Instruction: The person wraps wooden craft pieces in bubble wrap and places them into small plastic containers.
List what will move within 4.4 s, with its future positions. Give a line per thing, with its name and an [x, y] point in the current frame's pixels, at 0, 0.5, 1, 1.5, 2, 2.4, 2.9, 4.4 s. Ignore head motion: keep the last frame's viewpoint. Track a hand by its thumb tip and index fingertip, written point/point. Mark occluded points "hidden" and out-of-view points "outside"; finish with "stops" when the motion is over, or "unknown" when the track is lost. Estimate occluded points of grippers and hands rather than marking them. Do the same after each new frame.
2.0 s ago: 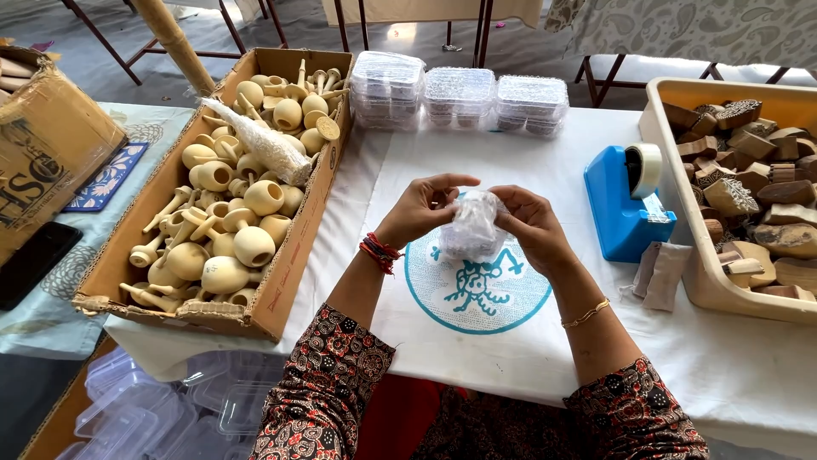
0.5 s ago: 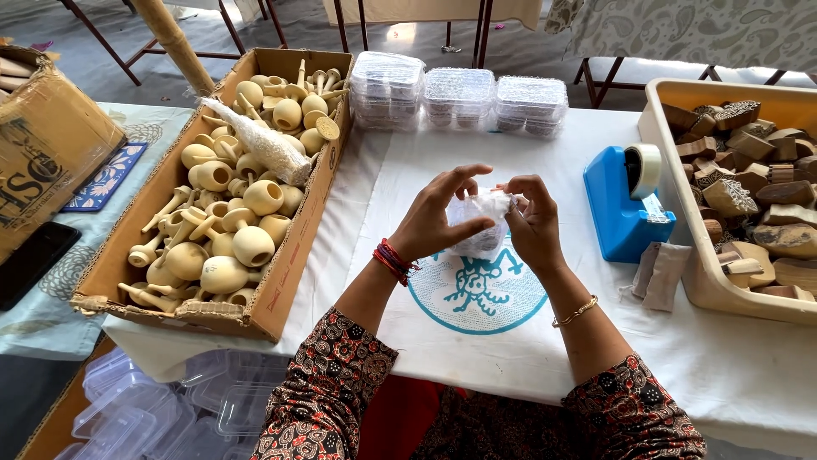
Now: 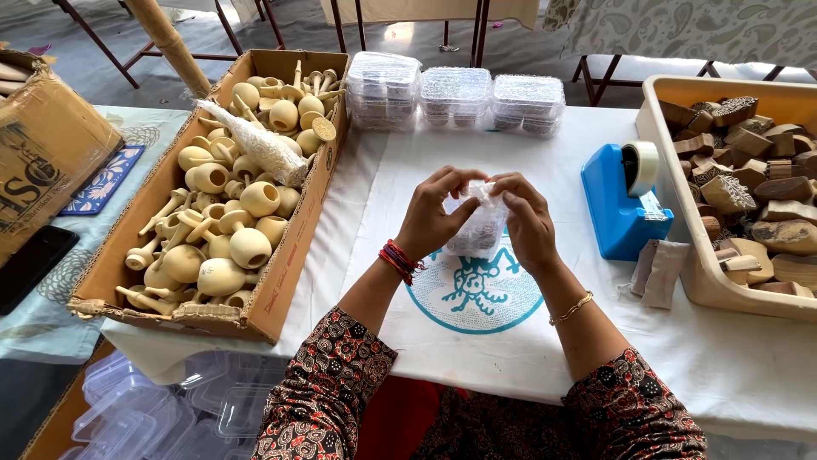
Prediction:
left hand: [482, 206]/[484, 170] [481, 204]/[481, 176] [484, 209]/[487, 196] [474, 197]/[478, 191] [472, 209]/[477, 199] [481, 211]/[480, 186] [485, 224]/[481, 196] [486, 224]/[475, 193]
right hand: [500, 198]/[495, 197] [488, 201]/[493, 177] [491, 203]/[491, 194] [486, 201]/[483, 192] [486, 203]/[482, 201] [489, 211]/[495, 193] [497, 219]/[496, 190] [667, 185]/[670, 195]

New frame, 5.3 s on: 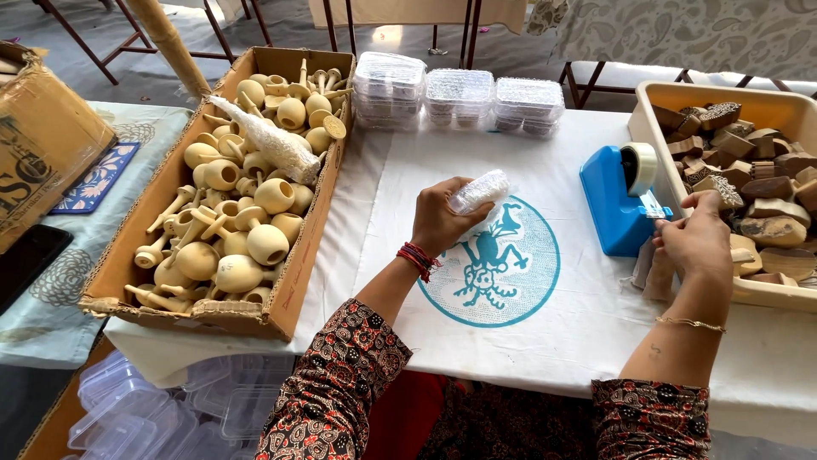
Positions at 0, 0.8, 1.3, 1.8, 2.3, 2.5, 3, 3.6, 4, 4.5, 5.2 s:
strip of clear tape: [665, 222] [518, 198] [508, 194] hidden hidden hidden hidden hidden hidden hidden hidden
strip of clear tape: hidden hidden hidden hidden hidden hidden hidden hidden [653, 199] [656, 215] [503, 206]
left hand: [493, 208]/[479, 183] [491, 207]/[477, 184] [494, 208]/[481, 184] [498, 212]/[486, 188] [487, 209]/[480, 183] [486, 208]/[479, 183] [495, 220]/[494, 190] [496, 216]/[489, 187] [494, 211]/[481, 183] [491, 206]/[478, 177] [482, 201]/[479, 164]
right hand: [661, 222]/[686, 208] [509, 199]/[526, 193] [504, 198]/[525, 190] [503, 201]/[509, 178] [502, 206]/[507, 172] [518, 203]/[522, 183] [525, 189]/[512, 176] [655, 204]/[663, 206] [662, 199]/[661, 202] [664, 223]/[666, 228] [504, 202]/[531, 156]

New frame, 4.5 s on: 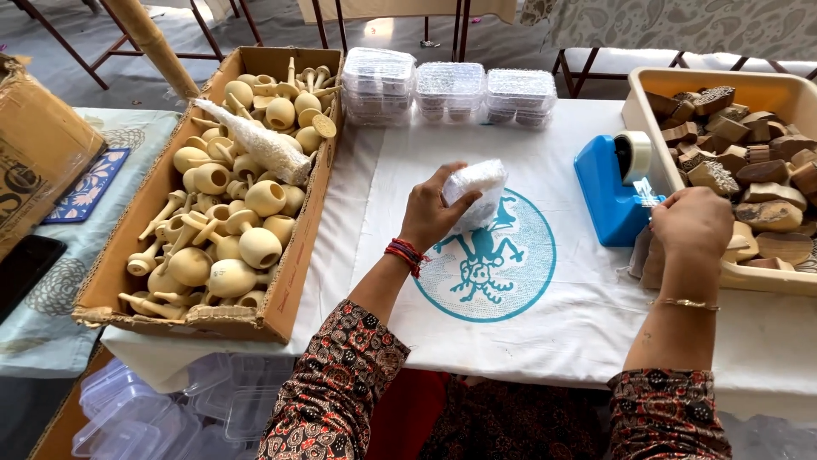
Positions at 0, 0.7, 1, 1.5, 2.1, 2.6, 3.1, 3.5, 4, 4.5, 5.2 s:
bubble-wrapped plastic container: [475, 189] [477, 181] [477, 177] [484, 180] [485, 183] [500, 168] [488, 201] [487, 200] [481, 191] [521, 135] [529, 74]
strip of clear tape: [648, 199] [494, 197] [482, 186] [482, 184] hidden hidden hidden hidden hidden hidden hidden
left hand: [482, 198]/[468, 169] [473, 193]/[468, 156] [474, 195]/[467, 158] [481, 194]/[475, 164] [480, 193]/[464, 153] [455, 180]/[452, 150] [460, 188]/[447, 162] [462, 180]/[447, 168] [454, 175]/[440, 165] [464, 182]/[451, 167] [494, 214]/[474, 179]
right hand: [657, 208]/[659, 212] [495, 193]/[520, 145] [483, 186]/[508, 147] [481, 187]/[508, 151] [489, 202]/[510, 155] [501, 194]/[515, 175] [530, 172]/[509, 177] [526, 172]/[518, 168] [529, 172]/[521, 174] [561, 121]/[551, 127] [561, 56]/[558, 74]

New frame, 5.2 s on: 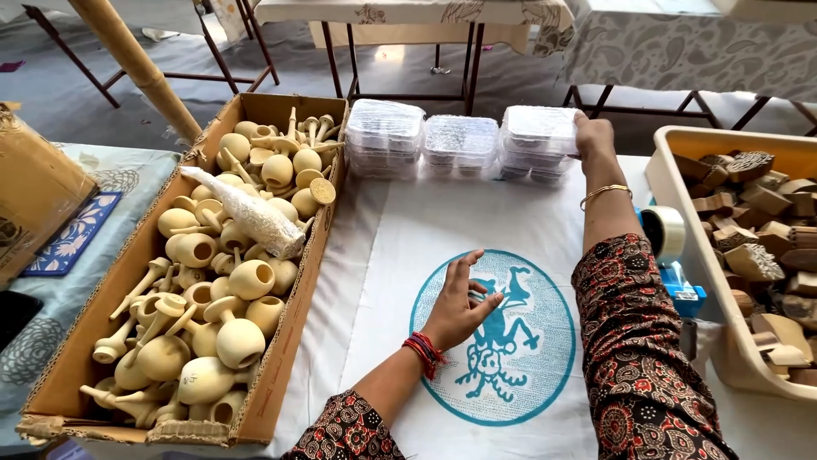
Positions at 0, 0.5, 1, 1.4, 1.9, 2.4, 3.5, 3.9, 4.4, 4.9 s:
left hand: [502, 297]/[480, 252] [502, 298]/[481, 254] [502, 298]/[480, 252] [499, 293]/[474, 242] [523, 353]/[522, 306] [550, 365]/[569, 327] [473, 252]/[474, 237] [489, 270]/[495, 261] stops
right hand: [576, 110]/[572, 127] [573, 109]/[576, 123] [573, 113]/[583, 126] [572, 101]/[569, 101] [796, 241]/[787, 225] [717, 219]/[712, 201] [522, 319]/[520, 307] [725, 195]/[726, 188] [742, 193]/[752, 149] [741, 170]/[740, 161]

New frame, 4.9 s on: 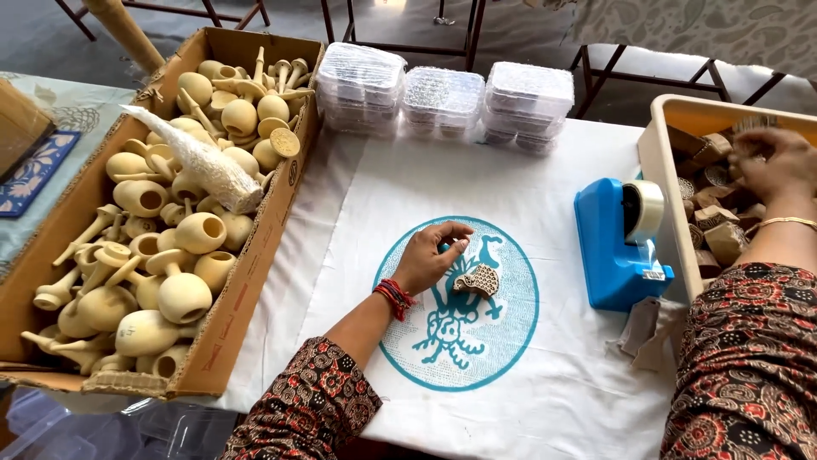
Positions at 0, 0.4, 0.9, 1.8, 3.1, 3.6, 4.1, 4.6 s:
carved wooden printing block: [476, 282] [476, 282] [465, 245] [443, 240] [446, 233] [440, 232] [452, 237] [455, 245]
round carved wooden printing block: [751, 130] [637, 166] [518, 326] stops
folded grey sandpaper: [652, 331] [652, 331] [652, 331] [460, 245] [454, 229] [453, 235] [465, 239] [468, 241]
left hand: [465, 241]/[471, 233] [474, 253]/[476, 232] [480, 257]/[470, 225] [437, 205]/[455, 211] [428, 197]/[456, 210] [412, 191]/[451, 203] [444, 196]/[467, 218] [439, 201]/[470, 220]
right hand: [734, 150]/[734, 140] [638, 192]/[627, 164] [532, 320]/[549, 277] [473, 245]/[481, 234] [456, 231]/[457, 219] [455, 238]/[455, 226] [460, 228]/[464, 219] [461, 234]/[463, 219]

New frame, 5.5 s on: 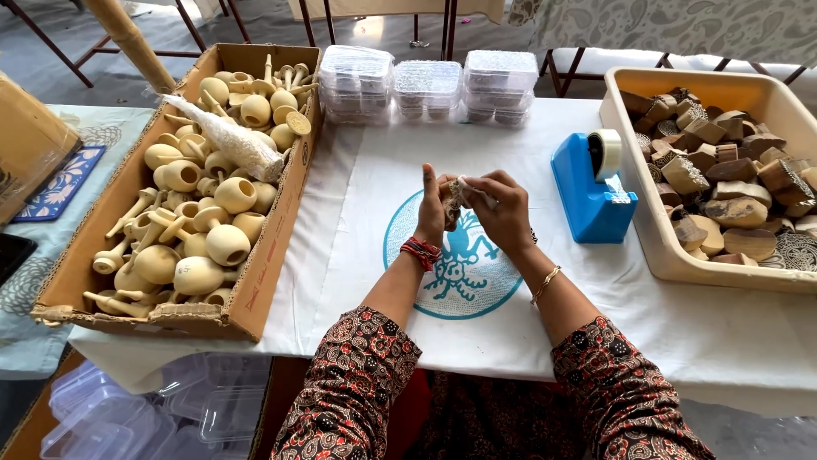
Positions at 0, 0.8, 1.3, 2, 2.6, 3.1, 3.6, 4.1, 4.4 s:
folded grey sandpaper: [468, 189] [451, 203] [471, 192] [459, 198] [447, 205] [449, 205] [451, 208] [460, 203] [462, 201]
right hand: [462, 197]/[461, 183] [450, 216]/[446, 200] [466, 202]/[463, 188] [456, 210]/[453, 195] [446, 218]/[442, 202] [447, 210]/[445, 196] [446, 215]/[447, 204] [452, 210]/[453, 197] [455, 206]/[458, 197]

